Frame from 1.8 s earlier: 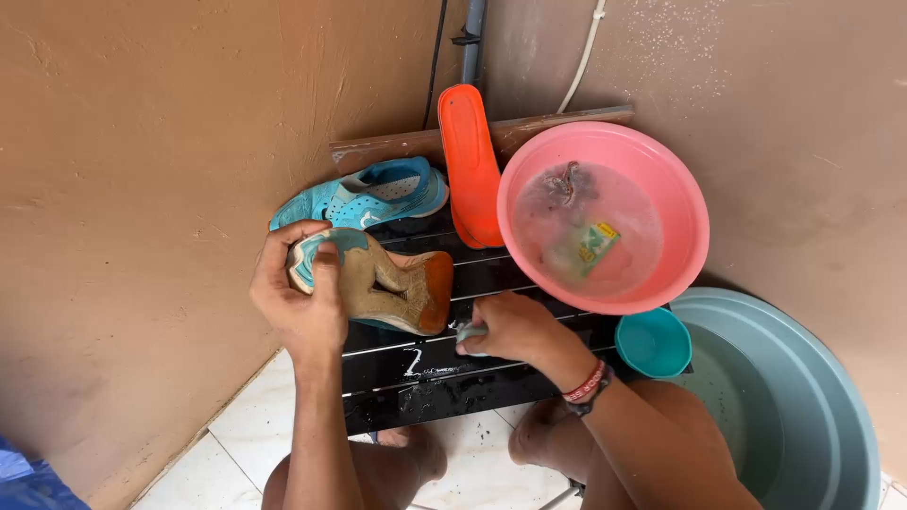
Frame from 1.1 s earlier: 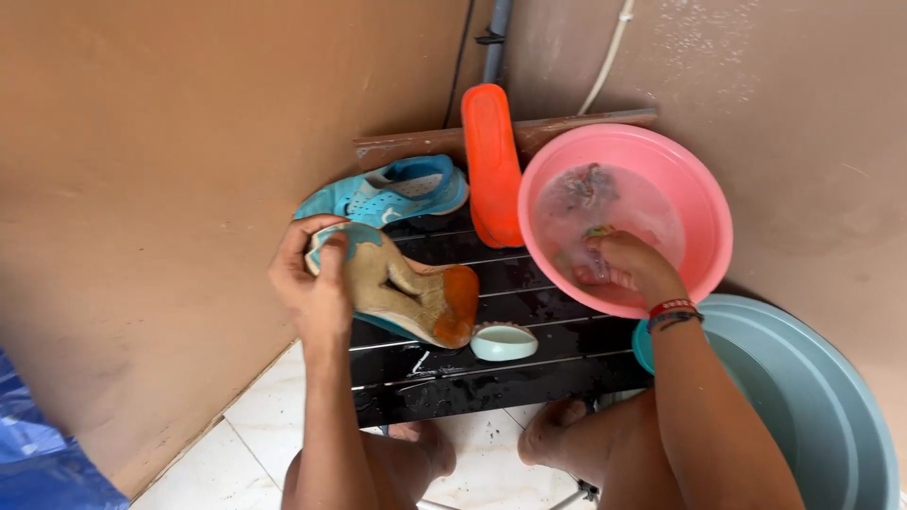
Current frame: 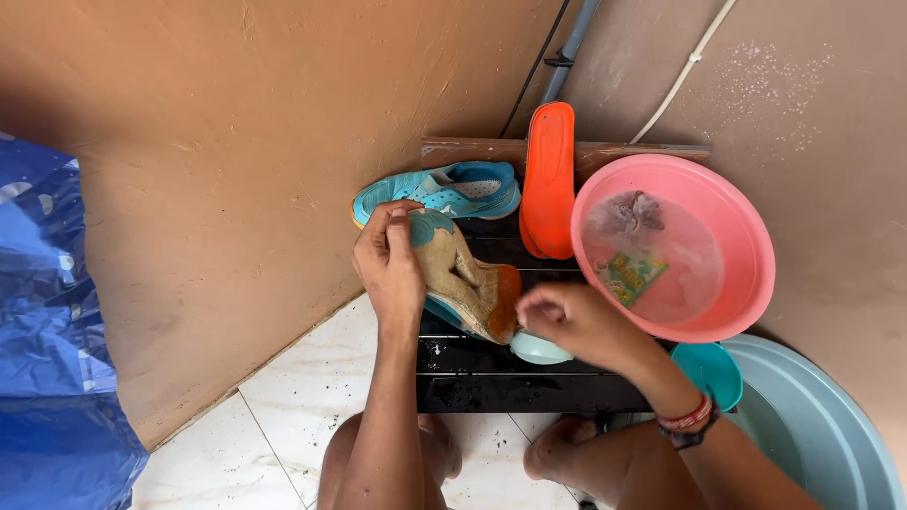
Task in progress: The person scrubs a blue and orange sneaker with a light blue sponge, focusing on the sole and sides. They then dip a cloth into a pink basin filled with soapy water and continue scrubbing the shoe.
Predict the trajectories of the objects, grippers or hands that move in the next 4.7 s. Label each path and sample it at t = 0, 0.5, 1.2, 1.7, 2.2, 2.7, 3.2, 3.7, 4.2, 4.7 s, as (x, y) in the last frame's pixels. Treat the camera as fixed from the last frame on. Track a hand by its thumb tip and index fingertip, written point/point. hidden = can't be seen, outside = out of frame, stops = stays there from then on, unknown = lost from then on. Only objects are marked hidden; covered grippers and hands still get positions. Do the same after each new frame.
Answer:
blue sneaker with tan and orange sole: (456, 279) (462, 278) (459, 270) (477, 279) (476, 276) (468, 274) (455, 273) (463, 273) (459, 270) (472, 269)
light blue scrub brush: (539, 347) (552, 324) (493, 276) (514, 261) (520, 277) (505, 303) (498, 294) (505, 302) (506, 302) (506, 313)
left hand: (397, 212)/(424, 204) (400, 214)/(425, 211) (413, 228)/(445, 218) (424, 234)/(459, 218) (414, 230)/(457, 216) (414, 240)/(461, 221) (395, 234)/(445, 218) (411, 235)/(461, 220) (400, 226)/(452, 213) (419, 234)/(473, 221)
right hand: (520, 321)/(515, 305) (538, 329)/(547, 299) (470, 284)/(485, 236) (495, 265)/(511, 220) (497, 288)/(514, 246) (479, 320)/(496, 264) (477, 311)/(492, 261) (478, 316)/(492, 266) (481, 318)/(488, 271) (484, 331)/(501, 280)

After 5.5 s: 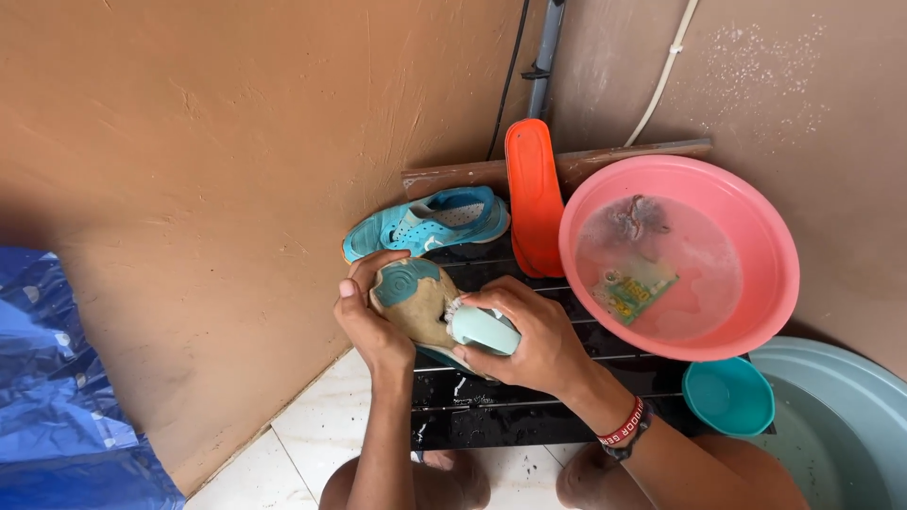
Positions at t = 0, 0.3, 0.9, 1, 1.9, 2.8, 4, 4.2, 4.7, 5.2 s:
blue sneaker with tan and orange sole: (425, 309) (426, 310) (425, 310) (430, 309) (431, 321) (447, 328) (473, 335) (444, 316) (468, 336) (451, 327)
light blue scrub brush: (483, 329) (475, 319) (476, 320) (481, 318) (486, 330) (508, 326) (527, 281) (494, 338) (525, 288) (502, 317)
left hand: (349, 285)/(408, 256) (366, 287)/(428, 257) (355, 286)/(416, 257) (364, 288)/(425, 257) (366, 284)/(427, 270) (382, 295)/(429, 283) (395, 318)/(445, 288) (397, 313)/(447, 285) (398, 315)/(451, 289) (390, 308)/(447, 282)
right hand: (459, 350)/(462, 299) (440, 341)/(449, 281) (451, 346)/(458, 290) (453, 341)/(464, 287) (465, 357)/(468, 310) (484, 342)/(497, 292) (499, 292)/(521, 247) (459, 362)/(478, 295) (494, 302)/(516, 252) (465, 332)/(489, 277)

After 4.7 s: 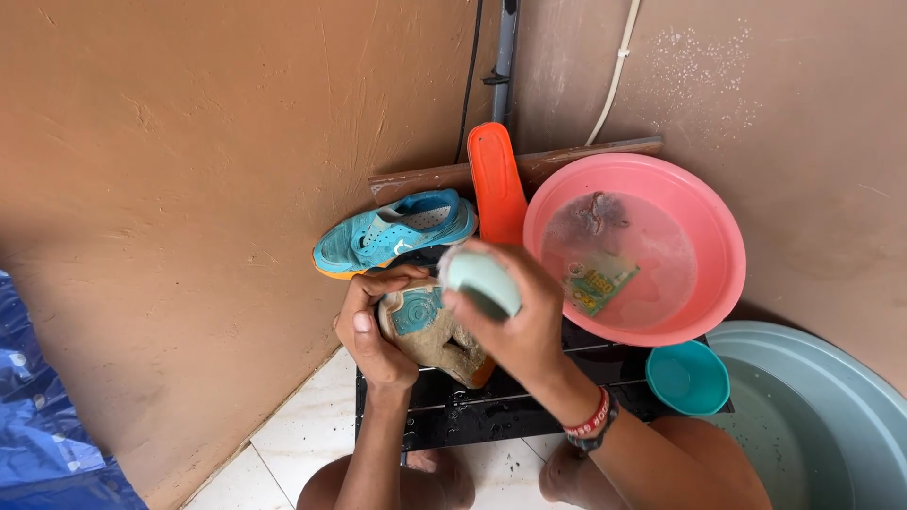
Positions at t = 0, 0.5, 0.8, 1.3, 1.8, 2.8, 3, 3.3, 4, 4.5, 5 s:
blue sneaker with tan and orange sole: (429, 331) (413, 324) (429, 329) (393, 309) (434, 350) (454, 355) (431, 314) (446, 354) (423, 311) (441, 356) (438, 352)
light blue scrub brush: (480, 282) (460, 311) (474, 279) (442, 328) (457, 315) (473, 310) (475, 357) (474, 306) (462, 348) (466, 310) (468, 312)
left hand: (358, 315)/(413, 288) (350, 308)/(408, 281) (359, 310)/(414, 278) (342, 318)/(411, 283) (346, 321)/(436, 291) (376, 334)/(470, 297) (371, 331)/(467, 289) (374, 334)/(457, 296) (356, 329)/(448, 286) (368, 332)/(455, 284) (365, 328)/(451, 286)
right hand: (452, 298)/(471, 249) (425, 328)/(446, 273) (450, 296)/(484, 242) (406, 348)/(434, 296) (421, 338)/(431, 290) (443, 338)/(446, 286) (449, 390)/(440, 340) (437, 331)/(441, 277) (432, 375)/(433, 328) (426, 329)/(436, 285) (429, 334)/(436, 291)

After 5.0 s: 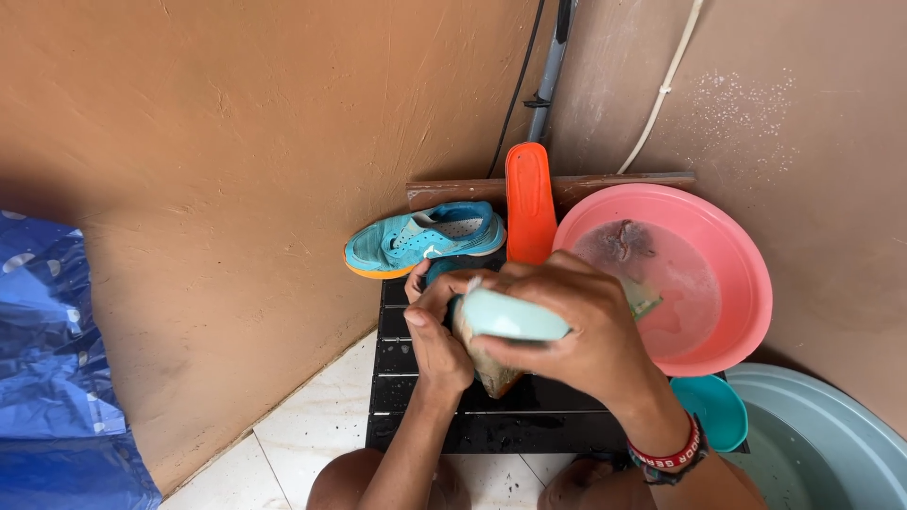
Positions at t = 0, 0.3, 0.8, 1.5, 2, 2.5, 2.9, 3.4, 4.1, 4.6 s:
blue sneaker with tan and orange sole: (478, 351) (488, 347) (456, 311) (458, 322) (473, 349) (471, 345) (451, 312) (482, 341) stops
light blue scrub brush: (513, 316) (522, 299) (497, 347) (509, 333) (517, 314) (513, 310) (498, 328) (522, 295) (522, 309) (512, 299)
left hand: (415, 318)/(492, 291) (421, 325)/(488, 306) (383, 310)/(475, 290) (397, 312)/(488, 292) (399, 309)/(483, 292) (399, 308)/(480, 292) (400, 304)/(482, 287) (405, 308)/(481, 294) (395, 308)/(477, 290) (411, 316)/(483, 297)
right hand: (472, 333)/(485, 292) (482, 315)/(501, 271) (462, 378)/(467, 325) (479, 364)/(486, 315) (480, 340)/(491, 293) (477, 329)/(488, 281) (461, 352)/(472, 302) (488, 311)/(500, 266) (492, 339)/(496, 274) (480, 310)/(494, 267)

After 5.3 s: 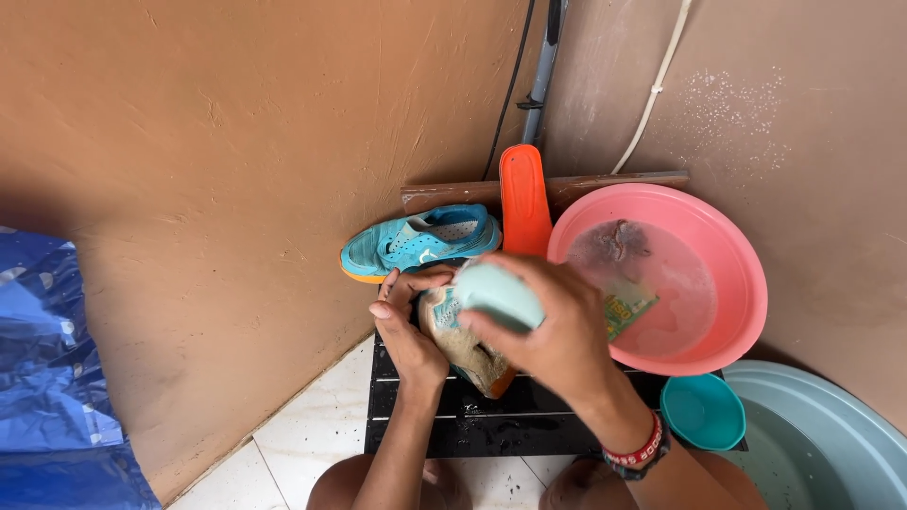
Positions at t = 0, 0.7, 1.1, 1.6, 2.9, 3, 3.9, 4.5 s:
blue sneaker with tan and orange sole: (456, 336) (430, 312) (448, 327) (469, 333) (495, 324) (494, 319) (491, 305) (500, 291)
light blue scrub brush: (497, 295) (475, 333) (491, 310) (520, 286) (553, 308) (556, 289) (532, 350) (569, 270)
left hand: (363, 313)/(449, 287) (352, 302)/(434, 281) (353, 301)/(432, 280) (406, 290)/(458, 289) (534, 321)/(510, 305) (533, 318)/(505, 301) (525, 320)/(523, 296) (522, 321)/(504, 247)
right hand: (467, 316)/(482, 253) (445, 359)/(462, 300) (465, 334)/(487, 280) (498, 305)/(515, 254) (532, 323)/(555, 304) (536, 296)/(555, 291) (505, 372)/(524, 354) (567, 269)/(568, 268)

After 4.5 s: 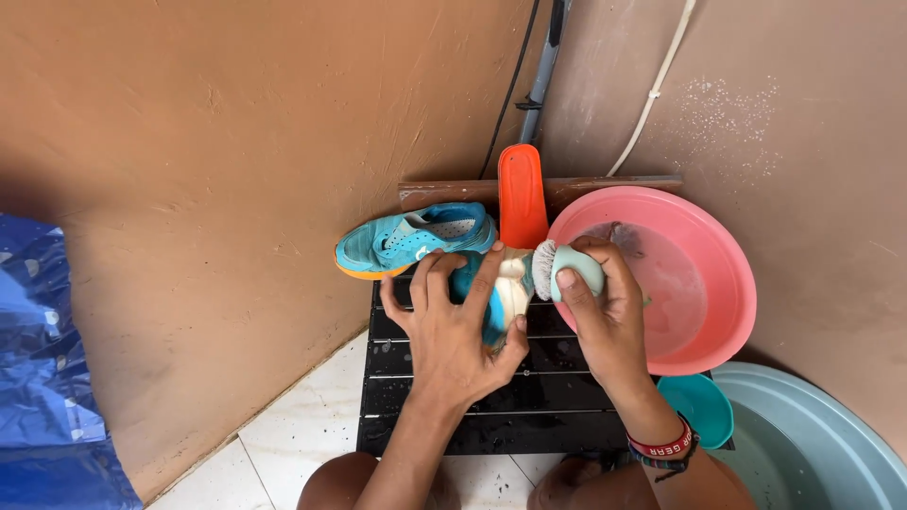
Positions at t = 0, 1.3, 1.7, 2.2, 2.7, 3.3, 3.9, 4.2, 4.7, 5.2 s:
blue sneaker with tan and orange sole: (499, 290) (495, 322) (480, 315) (479, 315) (476, 320) (481, 327) (481, 320) stops
light blue scrub brush: (568, 271) (546, 293) (532, 310) (532, 271) (519, 294) (523, 307) (538, 269) (537, 270) (529, 295) (530, 271)
left hand: (520, 320)/(504, 246) (524, 334)/(483, 282) (522, 334)/(471, 280) (502, 325)/(460, 277) (516, 326)/(468, 278) (519, 334)/(487, 294) (504, 328)/(466, 287) (504, 324)/(464, 287) (507, 328)/(463, 287) (498, 328)/(462, 286)
right hand: (567, 269)/(567, 269) (521, 316)/(542, 280) (508, 340)/(523, 306) (511, 281)/(527, 255) (501, 320)/(519, 291) (496, 338)/(523, 311) (513, 275)/(532, 261) (516, 277)/(535, 268) (511, 317)/(526, 291) (511, 279)/(526, 258)

